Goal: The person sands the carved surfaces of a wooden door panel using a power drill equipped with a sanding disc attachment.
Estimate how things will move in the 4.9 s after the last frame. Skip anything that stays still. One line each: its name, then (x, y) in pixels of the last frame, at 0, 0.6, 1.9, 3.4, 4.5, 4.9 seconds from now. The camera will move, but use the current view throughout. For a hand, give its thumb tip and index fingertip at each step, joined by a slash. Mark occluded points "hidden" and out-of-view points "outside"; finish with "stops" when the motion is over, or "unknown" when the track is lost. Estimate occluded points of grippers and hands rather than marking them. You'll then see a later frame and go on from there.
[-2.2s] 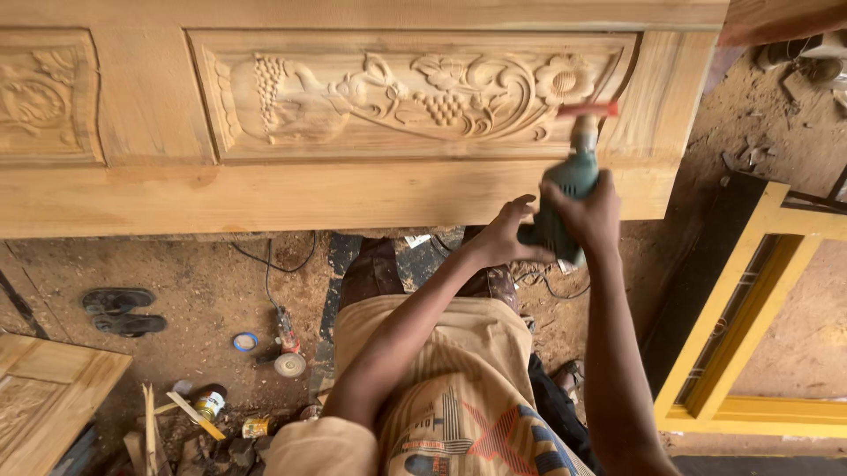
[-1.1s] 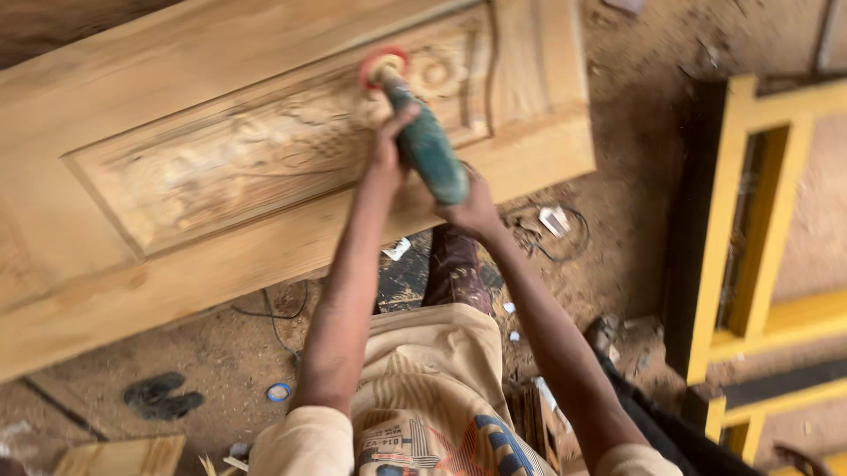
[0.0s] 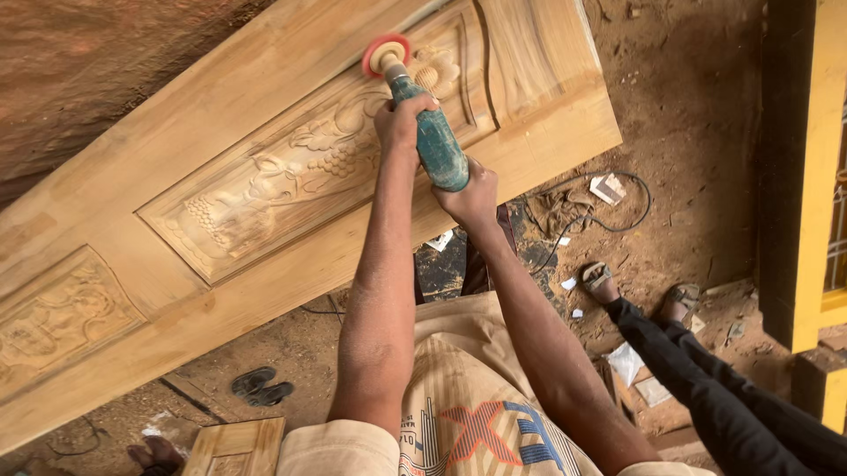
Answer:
teal power drill with red sanding disc: (427, 127) (447, 115) (446, 111) (430, 125) (425, 136) (426, 138)
left hand: (432, 101)/(422, 99) (455, 89)/(446, 89) (459, 89)/(448, 80) (451, 112)/(456, 112) (447, 121)/(457, 112) (441, 118)/(456, 114)
right hand: (435, 177)/(450, 163) (448, 173)/(457, 156) (442, 168)/(450, 158) (395, 187)/(422, 180) (399, 198)/(424, 184) (408, 205)/(438, 182)

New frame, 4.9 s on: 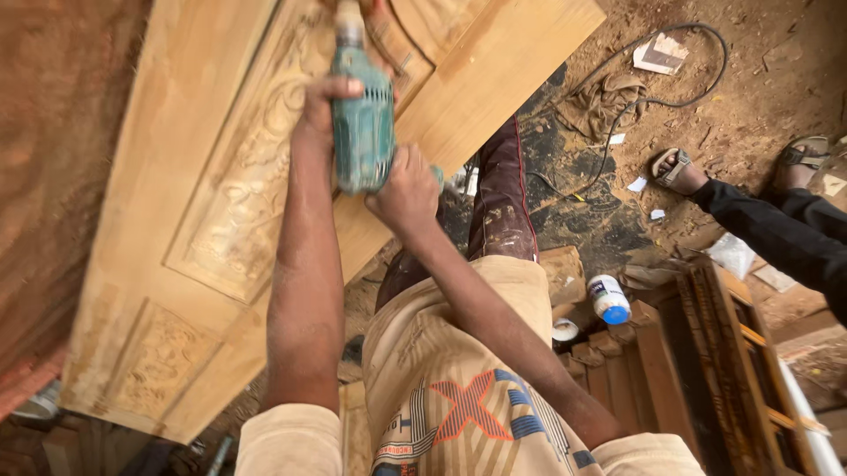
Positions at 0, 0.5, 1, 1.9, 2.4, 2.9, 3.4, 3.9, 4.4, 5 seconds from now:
teal power drill with red sanding disc: (360, 111) (358, 105) (404, 88) (446, 39) (443, 97) (420, 114) (412, 128) (405, 137) (413, 133) (428, 128)
left hand: (355, 89)/(384, 69) (350, 76)/(385, 58) (379, 62)/(406, 48) (456, 4)/(453, 11) (444, 101)/(436, 62) (418, 107)/(419, 83) (414, 121)/(413, 93) (415, 129)/(412, 108) (419, 131)/(427, 124) (435, 123)/(442, 108)
right hand: (376, 187)/(396, 154) (375, 180)/(396, 152) (435, 164)/(452, 124) (443, 138)/(453, 90) (462, 176)/(471, 161) (444, 186)/(445, 170) (441, 194)/(437, 171) (427, 201)/(423, 171) (439, 201)/(440, 179) (454, 194)/(451, 175)

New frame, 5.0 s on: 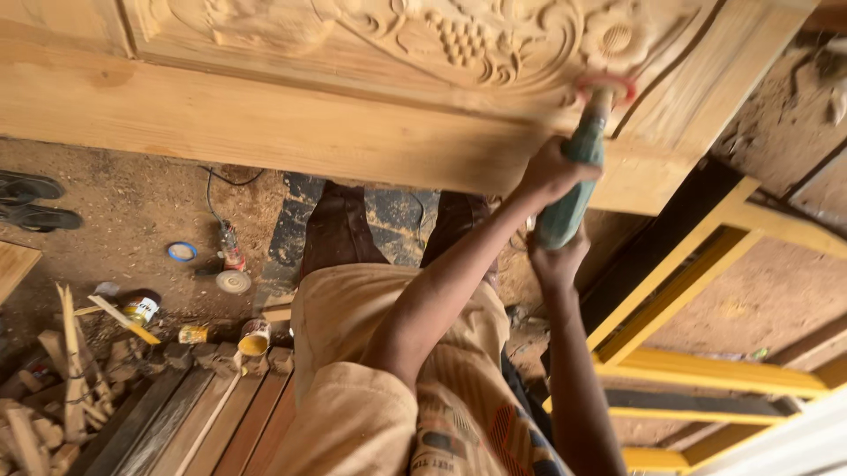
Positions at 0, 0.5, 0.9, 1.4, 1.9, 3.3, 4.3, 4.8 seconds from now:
teal power drill with red sanding disc: (577, 168) (575, 179) (548, 152) (568, 173) (583, 159) (591, 150) (614, 117) (611, 129)
left hand: (599, 177)/(584, 163) (599, 191)/(583, 168) (573, 160)/(558, 135) (589, 177)/(575, 150) (604, 164)/(577, 142) (617, 153)/(594, 136) (636, 130)/(617, 121) (635, 139)/(618, 134)
right hand: (537, 223)/(549, 210) (532, 237)/(557, 218) (514, 210)/(532, 193) (561, 225)/(576, 203) (571, 232)/(581, 210) (580, 217)/(588, 195) (567, 201)/(577, 183) (562, 203)/(569, 194)

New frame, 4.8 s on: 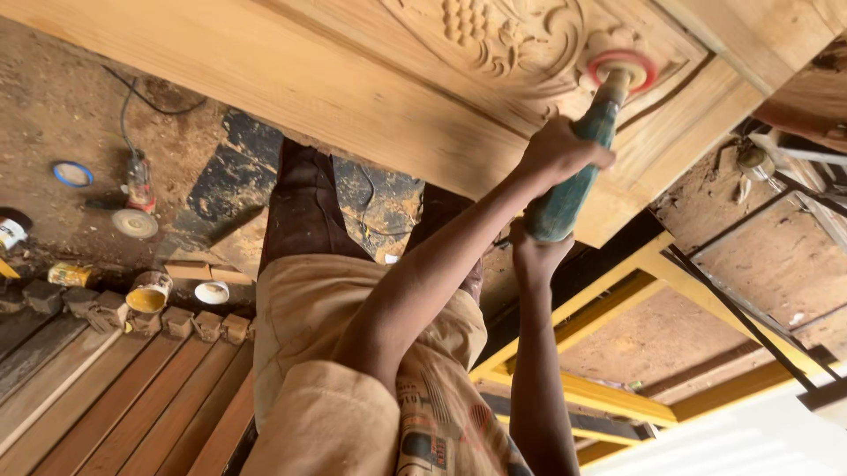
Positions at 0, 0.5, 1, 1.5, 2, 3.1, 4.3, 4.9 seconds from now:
teal power drill with red sanding disc: (582, 152) (601, 145) (608, 137) (622, 138) (606, 140) (521, 64) (568, 81) (552, 94)
left hand: (604, 167)/(587, 159) (626, 159)/(613, 146) (636, 151)/(603, 130) (651, 148)/(625, 144) (638, 140)/(610, 140) (555, 64)/(542, 60) (601, 65)/(562, 62) (579, 82)/(530, 65)
right hand: (520, 215)/(528, 207) (540, 208)/(553, 198) (546, 207)/(575, 177) (562, 216)/(588, 188) (548, 208)/(565, 194) (476, 151)/(480, 149) (546, 169)/(553, 144) (523, 183)/(538, 143)

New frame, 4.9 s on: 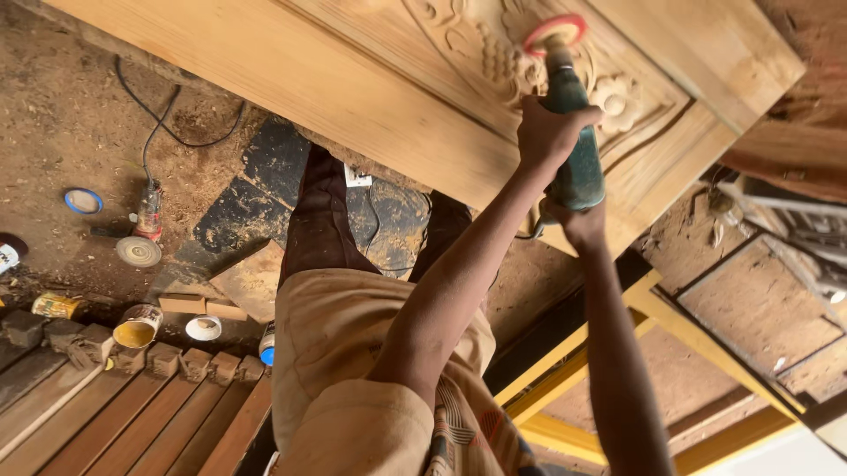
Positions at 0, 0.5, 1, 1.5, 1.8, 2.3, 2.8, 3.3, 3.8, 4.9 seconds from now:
teal power drill with red sanding disc: (572, 126) (526, 125) (498, 108) (506, 109) (557, 138) (552, 156) (552, 126) (559, 129) (573, 134) (546, 134)
left hand: (598, 114)/(552, 103) (548, 125)/(541, 122) (515, 117)/(502, 102) (524, 115)/(508, 109) (586, 144)/(561, 117) (582, 156)/(543, 131) (582, 126)/(541, 110) (585, 130)/(551, 113) (603, 133)/(559, 106) (578, 131)/(554, 113)
right hand: (545, 202)/(558, 168) (461, 181)/(473, 178) (422, 136)/(441, 139) (435, 162)/(450, 160) (494, 188)/(514, 175) (504, 208)/(528, 184) (504, 200)/(511, 185) (514, 195)/(520, 186) (524, 199)/(538, 174) (500, 196)/(508, 193)

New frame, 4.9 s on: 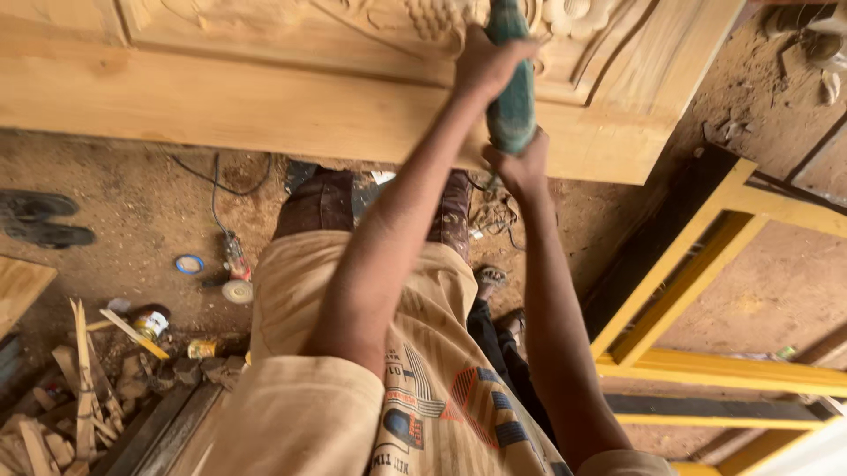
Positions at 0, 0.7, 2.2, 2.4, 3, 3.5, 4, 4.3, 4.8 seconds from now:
teal power drill with red sanding disc: (510, 66) (558, 65) (456, 128) (482, 87) (503, 96) (485, 94) (469, 91) (475, 92) (481, 95)
left hand: (535, 50)/(510, 41) (565, 18)/(506, 31) (578, 128)/(567, 122) (588, 118)/(573, 109) (526, 83)/(517, 86) (515, 95)/(503, 83) (484, 103)/(483, 86) (488, 97)/(487, 85) (499, 95)/(492, 80)
right hand: (488, 146)/(496, 140) (551, 129)/(540, 111) (410, 117)/(422, 111) (416, 113)/(426, 110) (457, 157)/(458, 156) (440, 149)/(461, 141) (426, 159)/(457, 152) (441, 162)/(472, 155) (448, 167)/(475, 152)

